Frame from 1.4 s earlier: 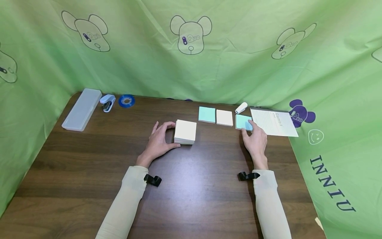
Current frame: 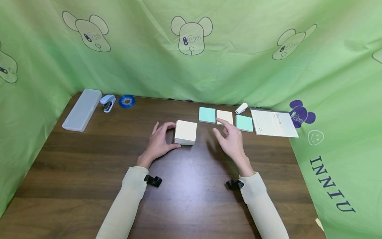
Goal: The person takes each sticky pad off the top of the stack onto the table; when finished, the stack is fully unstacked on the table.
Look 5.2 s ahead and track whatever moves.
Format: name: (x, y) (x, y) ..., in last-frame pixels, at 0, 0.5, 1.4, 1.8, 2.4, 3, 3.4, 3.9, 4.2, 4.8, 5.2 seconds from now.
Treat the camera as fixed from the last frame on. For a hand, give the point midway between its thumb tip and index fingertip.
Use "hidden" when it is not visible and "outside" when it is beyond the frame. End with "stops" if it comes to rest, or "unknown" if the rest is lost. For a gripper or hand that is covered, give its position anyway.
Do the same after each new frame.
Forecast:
pale yellow sticky pad: (186, 130) (186, 130) (186, 131) (188, 131) (189, 131) (191, 132) (196, 131) (204, 130) (209, 130) (208, 132) (208, 134)
right hand: (218, 124) (204, 130) (195, 132) (196, 132) (196, 132) (198, 135) (201, 133) (209, 133) (214, 133) stops

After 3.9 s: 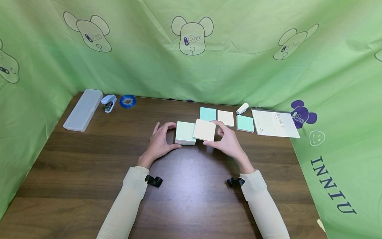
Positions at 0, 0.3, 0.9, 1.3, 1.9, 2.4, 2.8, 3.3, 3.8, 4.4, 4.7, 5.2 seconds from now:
right hand: (210, 133) (215, 133) (215, 133) (213, 135) (215, 135) (215, 133) (214, 133) (214, 133) (213, 132) (202, 131) (196, 133) (195, 133)

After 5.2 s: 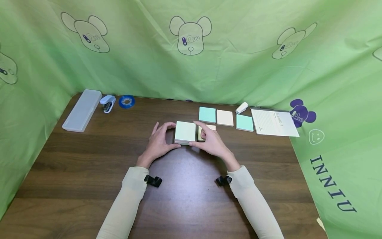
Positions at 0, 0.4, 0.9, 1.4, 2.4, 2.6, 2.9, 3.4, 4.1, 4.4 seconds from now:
light green sticky pad: (186, 131) (189, 132) (189, 132) (190, 133) (200, 133) (203, 134) (207, 135) (216, 137) (225, 137) (227, 137)
right hand: (194, 133) (197, 134) (195, 133) (196, 136) (205, 136) (208, 137) (213, 138) (222, 139) (231, 138) (233, 138)

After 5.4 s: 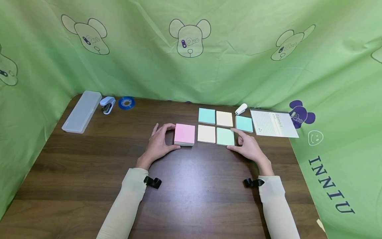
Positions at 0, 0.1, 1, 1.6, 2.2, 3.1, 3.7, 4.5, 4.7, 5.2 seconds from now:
right hand: (233, 138) (232, 138) (232, 137) (231, 136) (221, 136) (202, 136) (193, 135) stops

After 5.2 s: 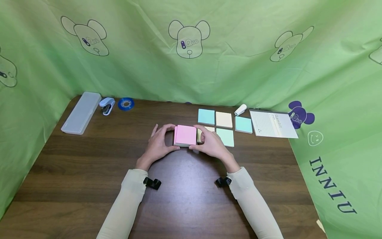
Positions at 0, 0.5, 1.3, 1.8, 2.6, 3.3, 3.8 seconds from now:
pink sticky pad: (187, 135) (188, 136) (191, 137) (199, 137) (212, 139) (225, 142) (236, 144)
right hand: (194, 136) (194, 138) (198, 139) (206, 140) (219, 143) (232, 145) (244, 147)

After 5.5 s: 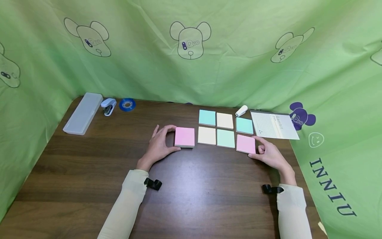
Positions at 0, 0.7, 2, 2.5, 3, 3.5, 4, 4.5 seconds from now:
right hand: (255, 146) (256, 146) (255, 146) (255, 145) (256, 145) (252, 143) (244, 142) (235, 141)

